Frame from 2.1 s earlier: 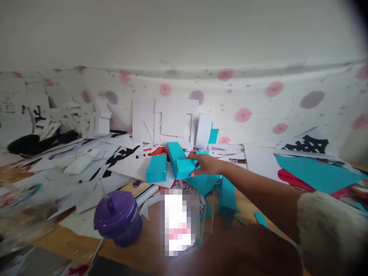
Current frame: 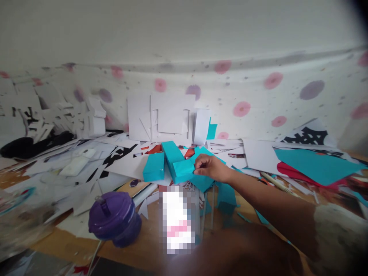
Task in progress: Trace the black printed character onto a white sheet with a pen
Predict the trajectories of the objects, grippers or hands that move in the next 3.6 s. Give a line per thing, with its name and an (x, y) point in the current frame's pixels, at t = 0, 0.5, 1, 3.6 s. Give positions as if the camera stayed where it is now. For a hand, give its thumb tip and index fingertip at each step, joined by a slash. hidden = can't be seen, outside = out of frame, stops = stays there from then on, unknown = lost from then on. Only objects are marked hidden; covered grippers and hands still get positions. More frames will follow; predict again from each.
folded teal paper piece: (227, 197) (227, 197) (227, 197) (166, 158)
left hand: outside/(304, 275) outside outside (279, 229)/(275, 231)
right hand: (193, 174)/(198, 172) (200, 163)/(197, 165) (193, 177)/(197, 176) (179, 148)/(173, 148)

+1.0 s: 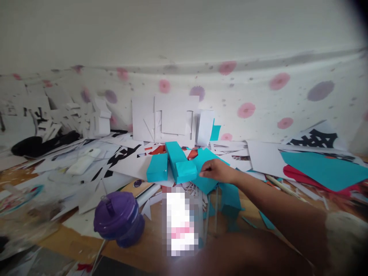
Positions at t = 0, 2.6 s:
folded teal paper piece: (230, 199) (170, 159)
left hand: outside (286, 235)/(282, 238)
right hand: (197, 179)/(201, 177) (183, 149)/(177, 149)

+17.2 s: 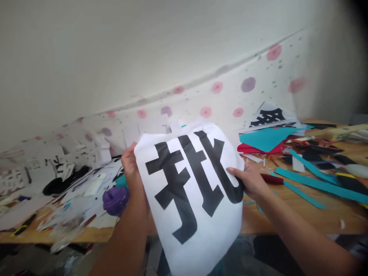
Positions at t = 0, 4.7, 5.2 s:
paper with black printed character: (191, 192) hidden (261, 197)

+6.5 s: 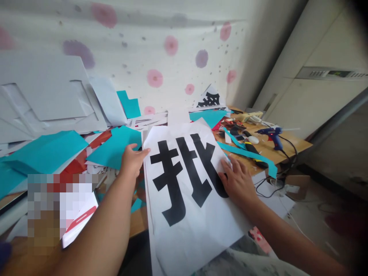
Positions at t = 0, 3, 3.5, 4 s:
paper with black printed character: (187, 182) (192, 177) (183, 176) (176, 166)
blank white sheet: (147, 195) (140, 187) (139, 187) (138, 179)
blank white sheet: hidden (270, 100) (191, 37) (164, 75)
left hand: (152, 150)/(143, 145) (141, 144)/(136, 140) (140, 147)/(135, 144) (139, 146)/(135, 146)
right hand: (222, 172)/(221, 161) (309, 61)/(301, 65) (231, 58)/(225, 62) (189, 81)/(192, 80)

